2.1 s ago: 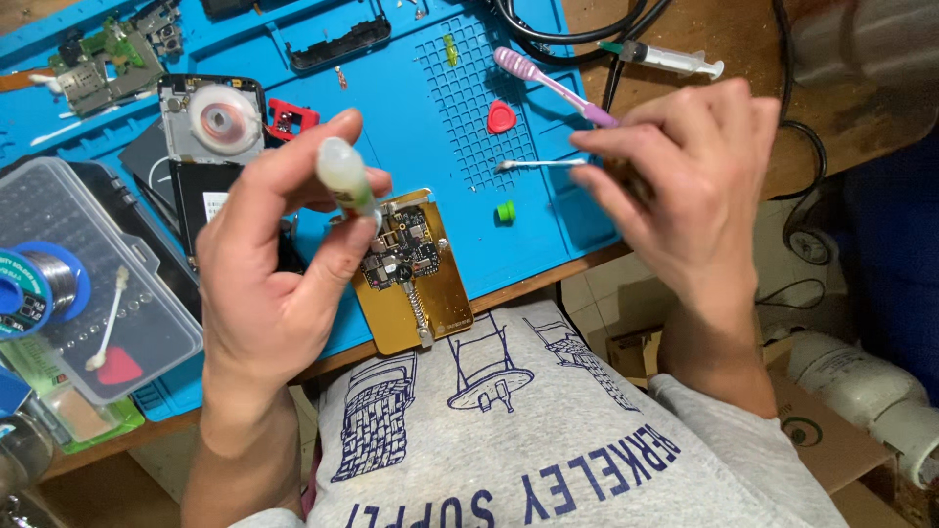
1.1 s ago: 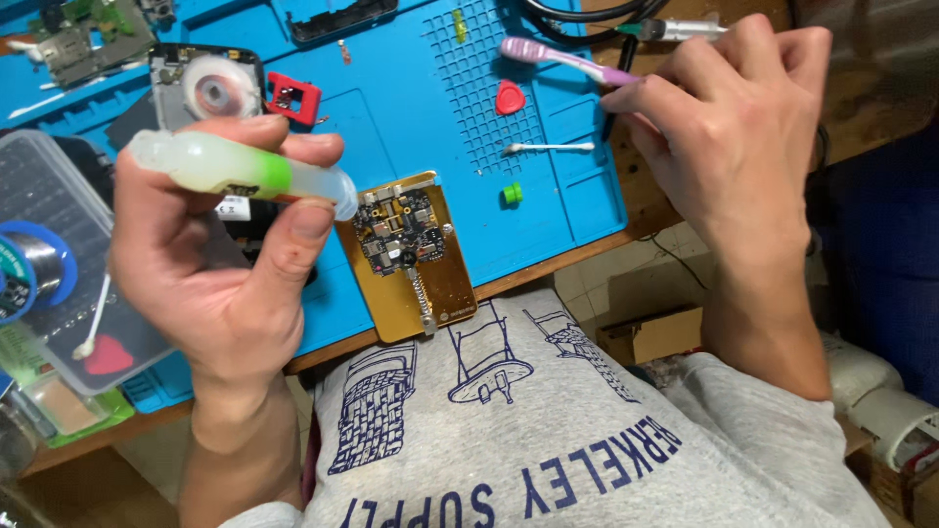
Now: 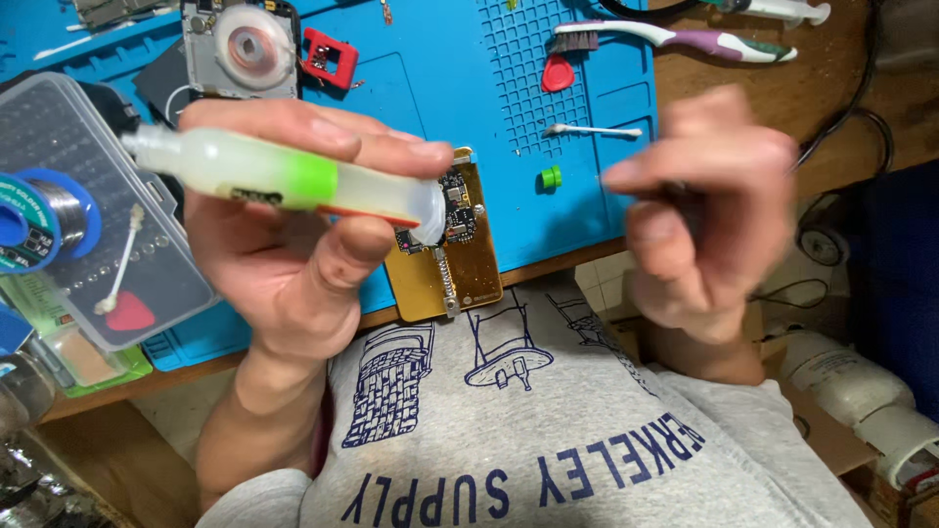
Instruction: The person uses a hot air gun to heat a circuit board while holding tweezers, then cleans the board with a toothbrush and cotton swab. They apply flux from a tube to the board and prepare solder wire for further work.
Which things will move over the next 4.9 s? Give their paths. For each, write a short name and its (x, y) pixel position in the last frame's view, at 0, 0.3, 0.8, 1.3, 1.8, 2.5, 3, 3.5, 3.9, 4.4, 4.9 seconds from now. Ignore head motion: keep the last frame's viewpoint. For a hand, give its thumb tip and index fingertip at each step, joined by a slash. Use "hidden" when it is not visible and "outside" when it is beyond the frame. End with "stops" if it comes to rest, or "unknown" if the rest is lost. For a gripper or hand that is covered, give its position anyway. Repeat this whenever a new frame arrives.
green flux syringe tube: (291, 177) (276, 191) (375, 213) (402, 213) (397, 220) (409, 220) (416, 222) (421, 221) (331, 225) (370, 223) (410, 250)
black curved tweezers: (678, 194) (562, 200) (538, 226) hidden hidden hidden hidden hidden (530, 218) (699, 191) (666, 195)
left hand: (374, 227)/(334, 143) (346, 252)/(321, 168) (440, 256)/(391, 187) (461, 258)/(408, 209) (468, 254)/(381, 229) (474, 253)/(397, 236) (482, 254)/(398, 237) (485, 253)/(396, 239) (419, 250)/(357, 222) (385, 251)/(372, 187) (415, 274)/(409, 213)
right hand: (669, 184)/(616, 187) (544, 212)/(516, 193) (502, 236)/(494, 208) (493, 236)/(505, 224) (485, 249)/(496, 236) (494, 250)/(504, 238) (496, 252)/(503, 239) (492, 251)/(503, 241) (525, 229)/(540, 214) (665, 215)/(682, 182) (647, 215)/(648, 201)

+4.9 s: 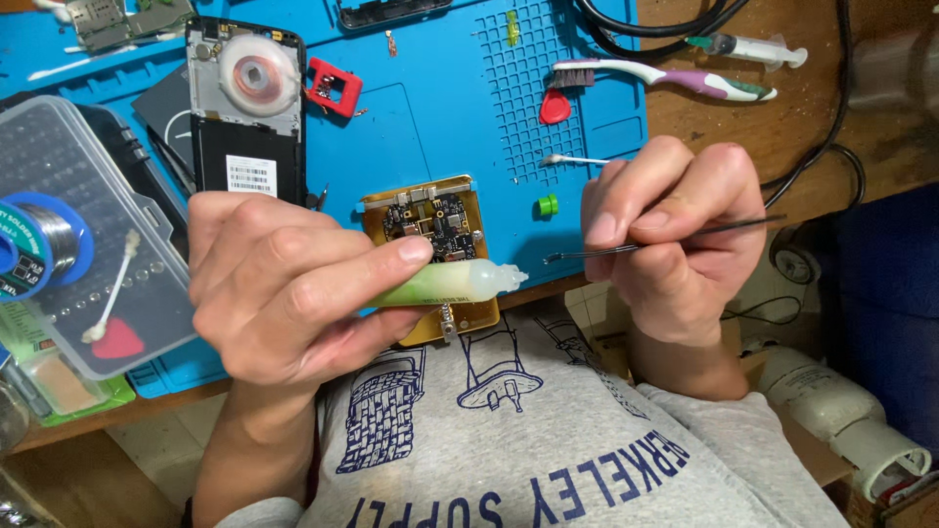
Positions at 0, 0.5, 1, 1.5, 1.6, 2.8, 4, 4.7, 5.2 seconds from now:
green flux syringe tube: (418, 285) (423, 283) (424, 280) (418, 277) (418, 277) (403, 328) (420, 323) stops
black curved tweezers: (668, 238) (630, 237) (622, 231) (623, 225) (625, 224) (592, 250) (544, 286) (547, 280) (549, 279)
left hand: (423, 309)/(417, 247) (399, 259)/(418, 250) (405, 271)/(413, 248) (409, 266)/(405, 248) (411, 264)/(406, 250) (412, 343)/(403, 312) (407, 315)/(397, 324) (409, 315)/(401, 323) (416, 324)/(408, 321)
right hand: (650, 257)/(649, 241) (626, 255)/(622, 241) (618, 249)/(615, 236) (623, 241)/(620, 228) (628, 240)/(622, 226) (573, 251)/(572, 251) (507, 271)/(513, 274) stops

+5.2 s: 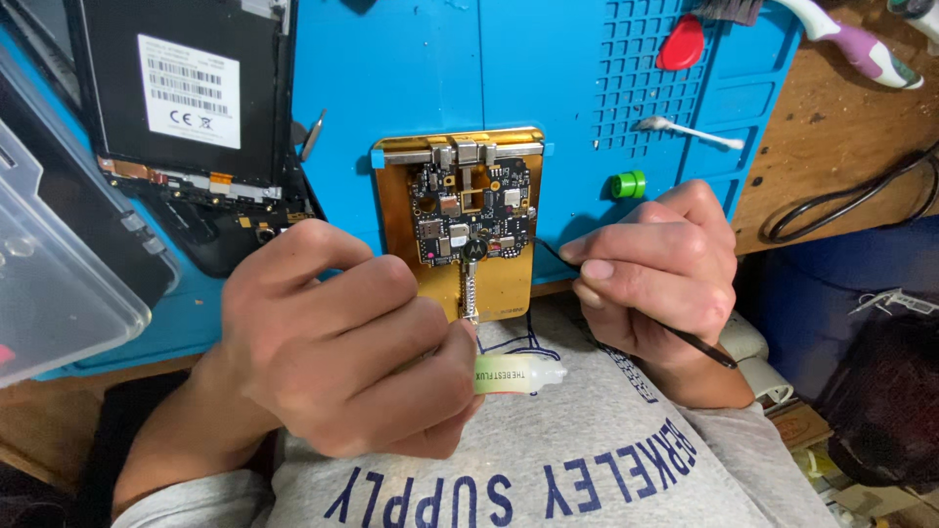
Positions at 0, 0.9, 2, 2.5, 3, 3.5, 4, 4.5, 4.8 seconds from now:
green flux syringe tube: (484, 375) (487, 382) (414, 280) (447, 272) (469, 310) (468, 311) (463, 322) (592, 48) outside
small green cap: (627, 185) (627, 185) (627, 185) (631, 190) (605, 295) (603, 294) (578, 303) (690, 146) (633, 55)
black curved tweezers: (646, 311) (642, 308) (865, 223) (785, 177) (850, 303) (860, 305) (805, 299) outside (870, 73)
left hand: (479, 382)/(453, 355) (486, 407)/(466, 350) (454, 368)/(426, 268) (483, 376)/(468, 260) (514, 396)/(514, 302) (513, 399)/(511, 300) (505, 395)/(501, 317) outside outside/(522, 501)
right hand: (587, 285)/(590, 282) (584, 283)/(591, 282) (748, 238)/(777, 219) (624, 212)/(687, 222) (609, 332)/(714, 378) (611, 344)/(714, 381) (582, 365)/(708, 387) (653, 229)/(811, 308) (611, 101)/(725, 185)

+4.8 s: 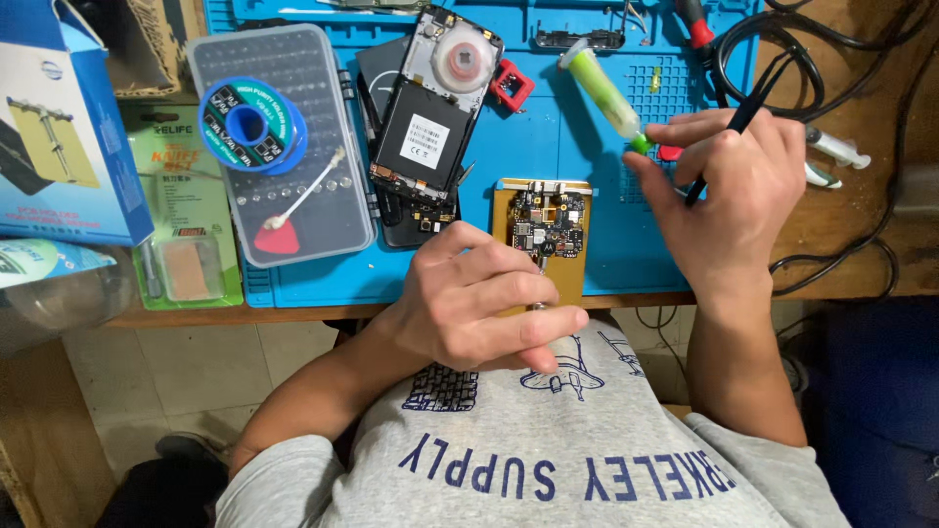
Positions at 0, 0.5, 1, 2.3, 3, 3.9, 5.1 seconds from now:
black curved tweezers: (737, 125) (806, 172) (696, 278) (657, 233) (648, 235) (639, 228) (644, 227)
left hand: (558, 373)/(584, 319) (565, 354)/(585, 312) (551, 314)/(574, 289) (553, 305)/(568, 285) (524, 343)/(552, 311) (574, 344)/(572, 325) (538, 366)/(527, 339)
right hand: (627, 146)/(688, 182) (738, 205)/(734, 193) (684, 252)/(672, 239) (670, 230)/(671, 214) (651, 230)/(678, 234) (659, 257)/(644, 245) (487, 65)/outside

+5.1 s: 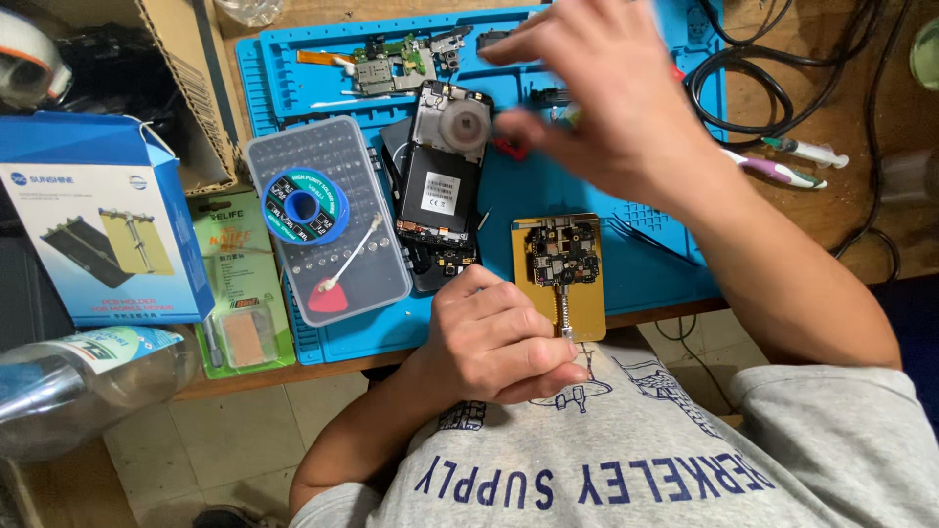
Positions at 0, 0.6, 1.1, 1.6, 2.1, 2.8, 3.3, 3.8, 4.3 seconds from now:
blue solder wire spool: (305, 207) (305, 207) (305, 207) (493, 299) (567, 288) (542, 285) (547, 298) (502, 297) (490, 311)
left hand: (584, 377)/(568, 355) (604, 394)/(549, 381) (324, 247)/(317, 162) (548, 313)/(546, 252) (632, 328)/(612, 257) (640, 315)/(598, 245) (633, 281)/(642, 286) (594, 275)/(589, 282) (580, 291)/(569, 289)
right hand: (498, 125)/(498, 60) (695, 184)/(708, 169) (767, 250)/(750, 228) (604, 324)/(585, 255) (639, 304)/(636, 254) (628, 285)/(654, 279) (696, 273)/(693, 272) (874, 364)/(843, 382) (742, 271)/(718, 251)

